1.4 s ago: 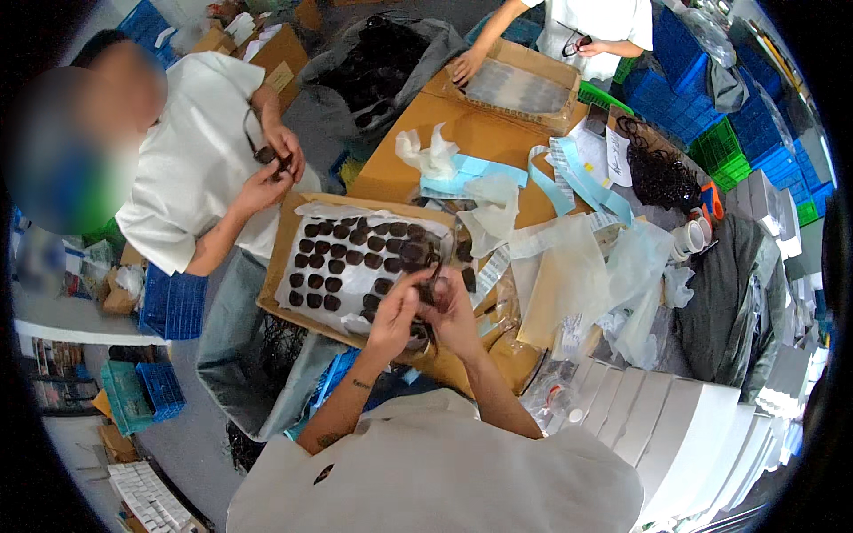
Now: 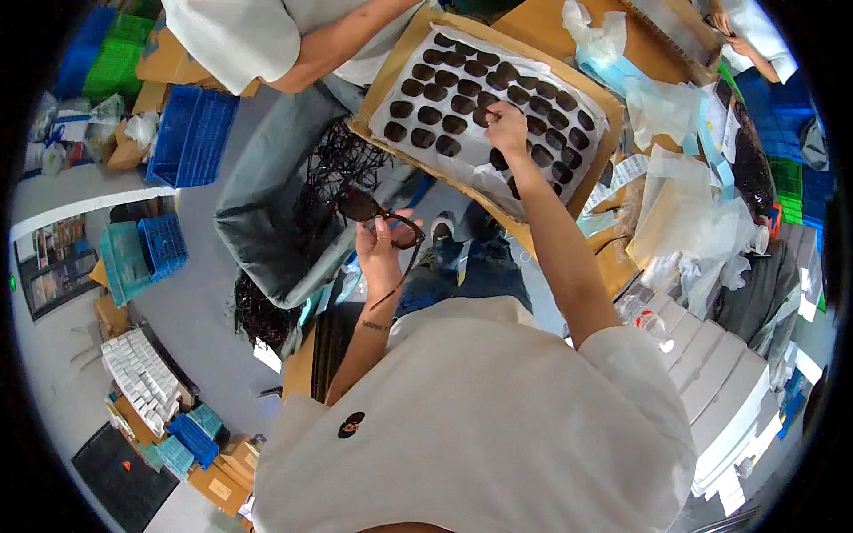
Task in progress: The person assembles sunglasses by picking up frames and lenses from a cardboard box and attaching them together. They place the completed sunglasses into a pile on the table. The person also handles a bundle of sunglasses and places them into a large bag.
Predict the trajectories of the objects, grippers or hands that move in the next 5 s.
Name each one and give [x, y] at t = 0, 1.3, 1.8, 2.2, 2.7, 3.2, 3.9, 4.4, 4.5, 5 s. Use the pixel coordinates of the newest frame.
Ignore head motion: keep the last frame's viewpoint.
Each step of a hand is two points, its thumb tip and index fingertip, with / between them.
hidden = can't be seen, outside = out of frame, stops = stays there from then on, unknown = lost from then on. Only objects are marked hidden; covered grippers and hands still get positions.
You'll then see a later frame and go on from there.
tortoiseshell sunglasses frame: [380, 219] [532, 234] [518, 230] [495, 213] [436, 207] [414, 218] [417, 217] [500, 184] [499, 189] [488, 203]
dark sunglass lens: [488, 104] hidden hidden hidden [516, 123] [516, 123] [499, 126] stops
dark sunglass lens: [357, 205] [543, 253] [536, 246] [530, 224] [564, 172] [528, 128] hidden hidden hidden hidden
dark sunglass lens: hidden hidden hidden hidden [499, 157] [499, 157] [499, 157] [492, 153] [494, 153] [486, 144]
left hand: [379, 219]/[383, 209] [540, 236]/[551, 222] [533, 234]/[537, 225] [505, 218]/[512, 206] [442, 211]/[459, 212] [421, 223]/[438, 222] [424, 219]/[439, 222] [492, 189]/[485, 183] [487, 200]/[475, 196] [480, 211]/[470, 208]
right hand: [486, 117]/[492, 107] [529, 251]/[523, 234] [519, 241]/[512, 230] [511, 231]/[509, 195] [546, 174]/[544, 167] [512, 149]/[515, 141] [506, 144]/[503, 135] [488, 157]/[488, 147] [492, 159]/[491, 149] [488, 144]/[492, 135]

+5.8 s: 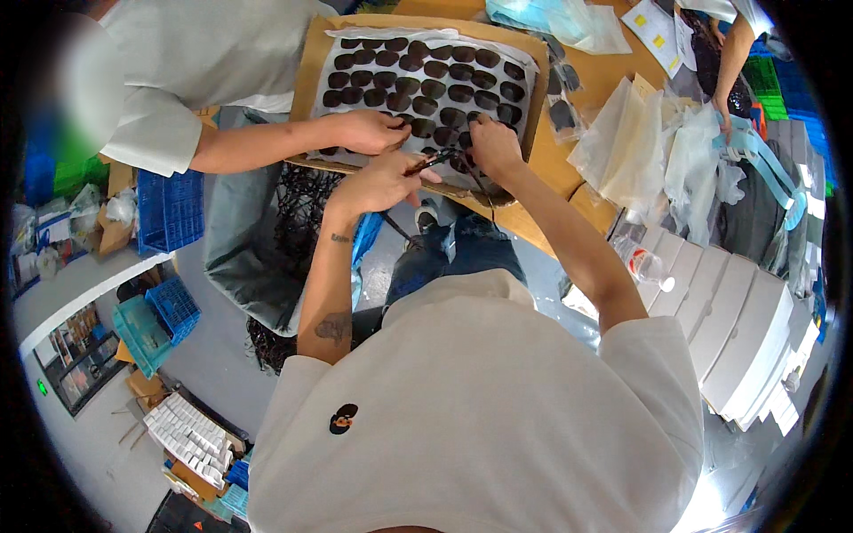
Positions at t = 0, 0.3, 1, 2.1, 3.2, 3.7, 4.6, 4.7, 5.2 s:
tortoiseshell sunglasses frame: [432, 160] [435, 172] [502, 233] [554, 221] hidden hidden hidden hidden hidden
translucent white liner sheet: [616, 140] [616, 140] [616, 140] [591, 132] [585, 116] [546, 45] [425, 111] [420, 109] [400, 99]
left hand: [424, 182]/[435, 170] [429, 192]/[436, 173] [494, 248]/[481, 235] [564, 249]/[581, 231] [541, 122]/[545, 105] [460, 85]/[465, 60] [345, 113]/[344, 96] [340, 119]/[347, 104] [330, 111]/[313, 85]
right hand: [477, 152]/[476, 135] [451, 143]/[448, 127] [503, 248]/[497, 233] [599, 121]/[608, 129] [635, 108]/[635, 98] [604, 76]/[618, 54] [507, 106]/[517, 68] [500, 101]/[502, 71] [462, 116]/[467, 77]

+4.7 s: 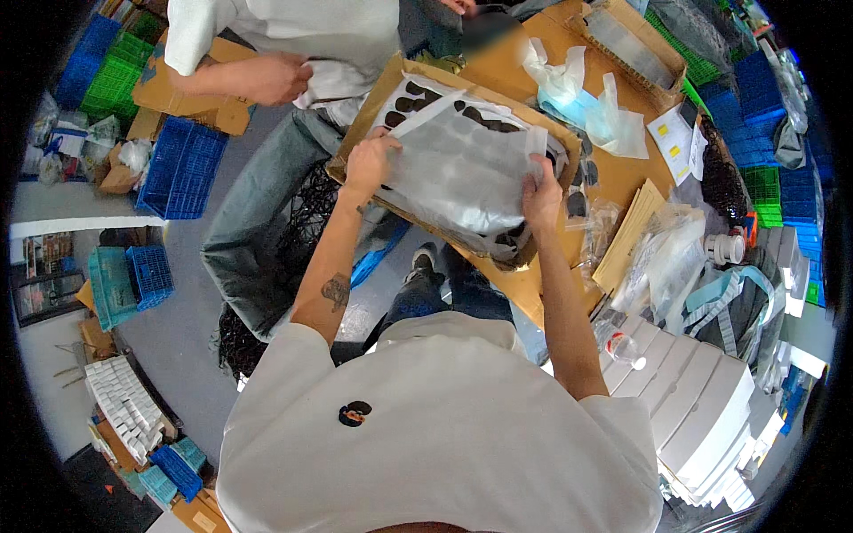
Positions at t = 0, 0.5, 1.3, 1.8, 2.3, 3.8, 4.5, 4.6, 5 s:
translucent white liner sheet: [460, 169] [442, 154] [440, 159] [388, 129] stops
translucent white liner sheet: [617, 127] [617, 127] [617, 127] [617, 127] [604, 117] [508, 166] [465, 164] stops
left hand: [387, 156]/[396, 144] [378, 145]/[370, 116] [417, 156]/[403, 110] [422, 142]/[409, 110] [450, 207]/[449, 168] [458, 182]/[449, 163] [418, 156]/[406, 144] [423, 154]/[411, 142] [399, 148]/[385, 138]
right hand: [528, 180]/[537, 155] [490, 185]/[503, 151] [442, 173]/[468, 138] [457, 157]/[476, 133] [603, 137]/[615, 137] [584, 219]/[591, 211] [484, 217]/[511, 179] [500, 190]/[524, 154] [552, 175]/[551, 164]

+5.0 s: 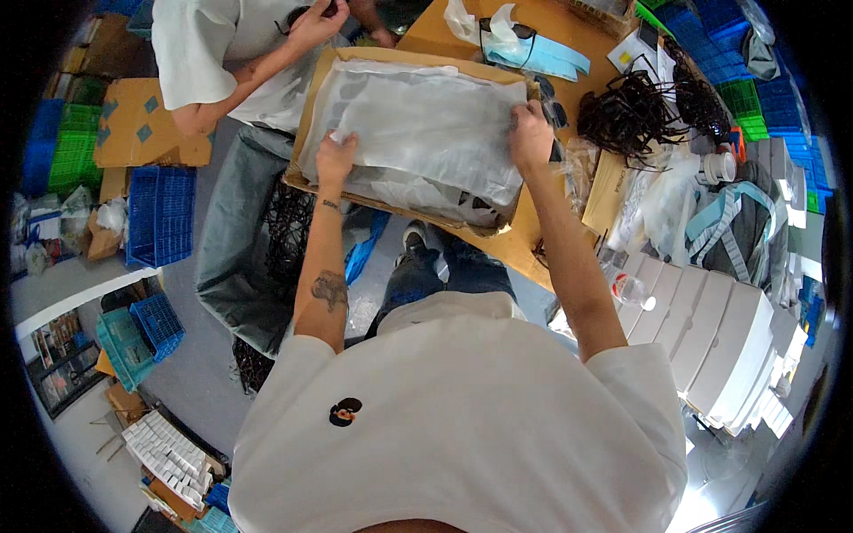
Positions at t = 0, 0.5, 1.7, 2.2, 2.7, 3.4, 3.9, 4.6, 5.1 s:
translucent white liner sheet: [429, 133] [431, 136] [443, 143] stops
tortoiseshell sunglasses frame: hidden hidden hidden hidden hidden [680, 119] [674, 175] [530, 207] [470, 173]
dark sunglass lens: hidden hidden hidden hidden hidden hidden [656, 180] [528, 226] [525, 212]
dark sunglass lens: hidden hidden hidden hidden hidden hidden [697, 172] [538, 186] [455, 151]
left hand: [356, 136]/[341, 130] [429, 168]/[431, 130] [416, 211]/[419, 151] [410, 209]/[424, 145] [476, 162]/[474, 133] outside/[755, 466] outside [526, 213]/[527, 193] [475, 182]/[471, 169]
right hand: [519, 126]/[515, 116] [509, 142]/[512, 127] [471, 186]/[480, 134] [472, 137]/[504, 122] [622, 119]/[630, 107] [684, 120]/[690, 107] [657, 177]/[660, 167] [511, 220]/[517, 189] [519, 227]/[520, 198]

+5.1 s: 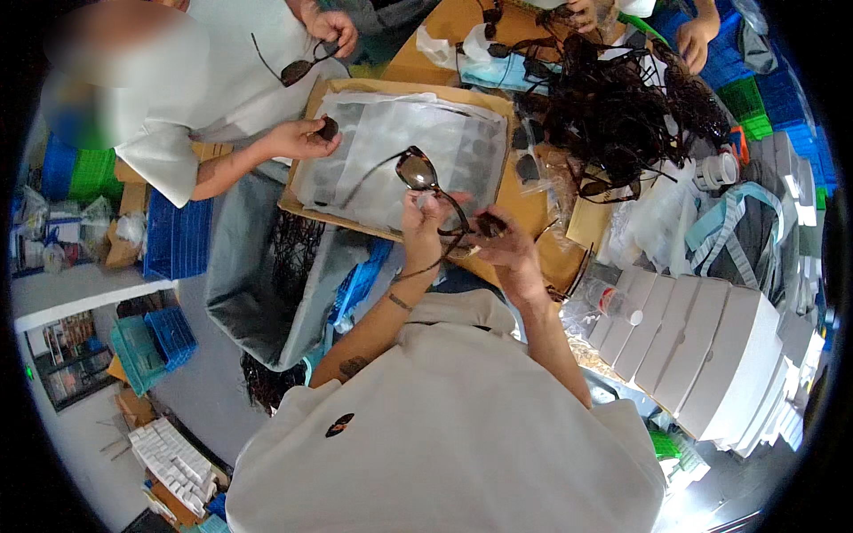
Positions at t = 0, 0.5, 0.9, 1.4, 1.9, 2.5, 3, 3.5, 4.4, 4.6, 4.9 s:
tortoiseshell sunglasses frame: [432, 189] [401, 263] [373, 278] [338, 288] [421, 237] [380, 250] [380, 257] [465, 245] [540, 276] stops
dark sunglass lens: [490, 225] [472, 177] [337, 182] [322, 197] stops
dark sunglass lens: [416, 169] [401, 241] [369, 263] [400, 256] [434, 250] [488, 235] [466, 217] [460, 221] stops
tortoiseshell sunglasses frame: hidden hidden hidden hidden hidden hidden hidden hidden hidden [655, 117] [525, 171]
left hand: [433, 197]/[437, 186] [418, 258]/[422, 256] [389, 275]/[399, 269] [340, 274]/[337, 279] [425, 248]/[429, 228] [379, 251]/[395, 255] [379, 259]/[393, 264] [457, 256]/[460, 243] [543, 297]/[557, 267] [561, 263]/[564, 242] [509, 183]/[519, 167]
right hand: [483, 240]/[486, 211] [475, 180]/[476, 172] [339, 180]/[341, 175] [327, 202]/[328, 190] [422, 249]/[415, 241] [473, 238]/[474, 222] [473, 211]/[472, 207] [487, 225]/[487, 216] [590, 151]/[589, 143] [654, 109]/[656, 99] [536, 203]/[540, 172]

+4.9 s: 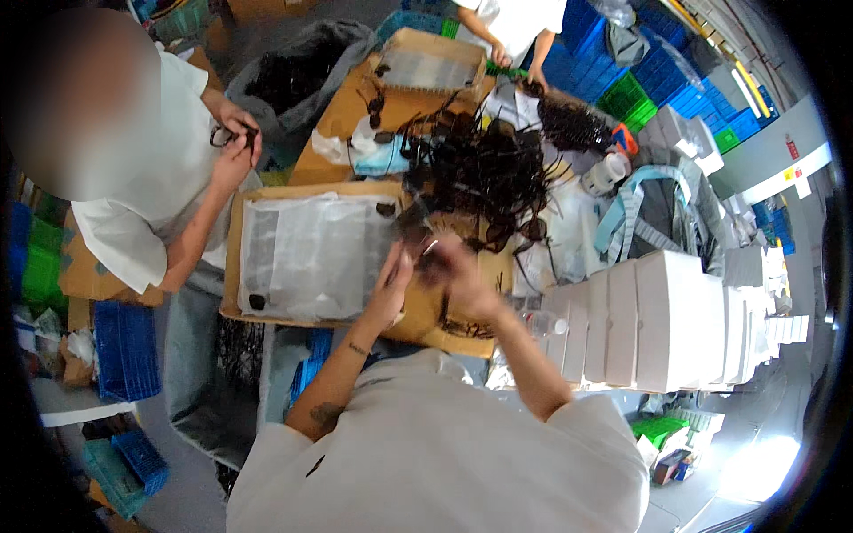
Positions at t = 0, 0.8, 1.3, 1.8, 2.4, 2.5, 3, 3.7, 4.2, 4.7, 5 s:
tortoiseshell sunglasses frame: [421, 240] [306, 320] [282, 393] [269, 384] [337, 334] [348, 331] [288, 329] [480, 330] [475, 341] [479, 325] [464, 326]
dark sunglass lens: [431, 263] [359, 301] [331, 295] [281, 293] [274, 297] stops
dark sunglass lens: [413, 223] [289, 319] [270, 385] [259, 371] [360, 341] [366, 340] [369, 282] [359, 295] stops
left hand: [410, 254]/[416, 238] [307, 315]/[319, 302] [281, 384]/[284, 380] [258, 380]/[281, 374] [322, 337]/[336, 315] [349, 336]/[355, 319] [278, 328]/[298, 331] [467, 343]/[469, 337] [480, 348]/[486, 318] [489, 305]/[485, 287] [446, 244]/[478, 264]
right hand: [438, 264]/[434, 237] [359, 324]/[356, 298] [332, 294]/[337, 291] [279, 276]/[287, 268] [350, 346]/[344, 341] [353, 340]/[347, 335] [363, 287]/[357, 274] [545, 191]/[539, 187] [482, 249]/[480, 242] [553, 172]/[541, 168] [543, 178]/[534, 173]

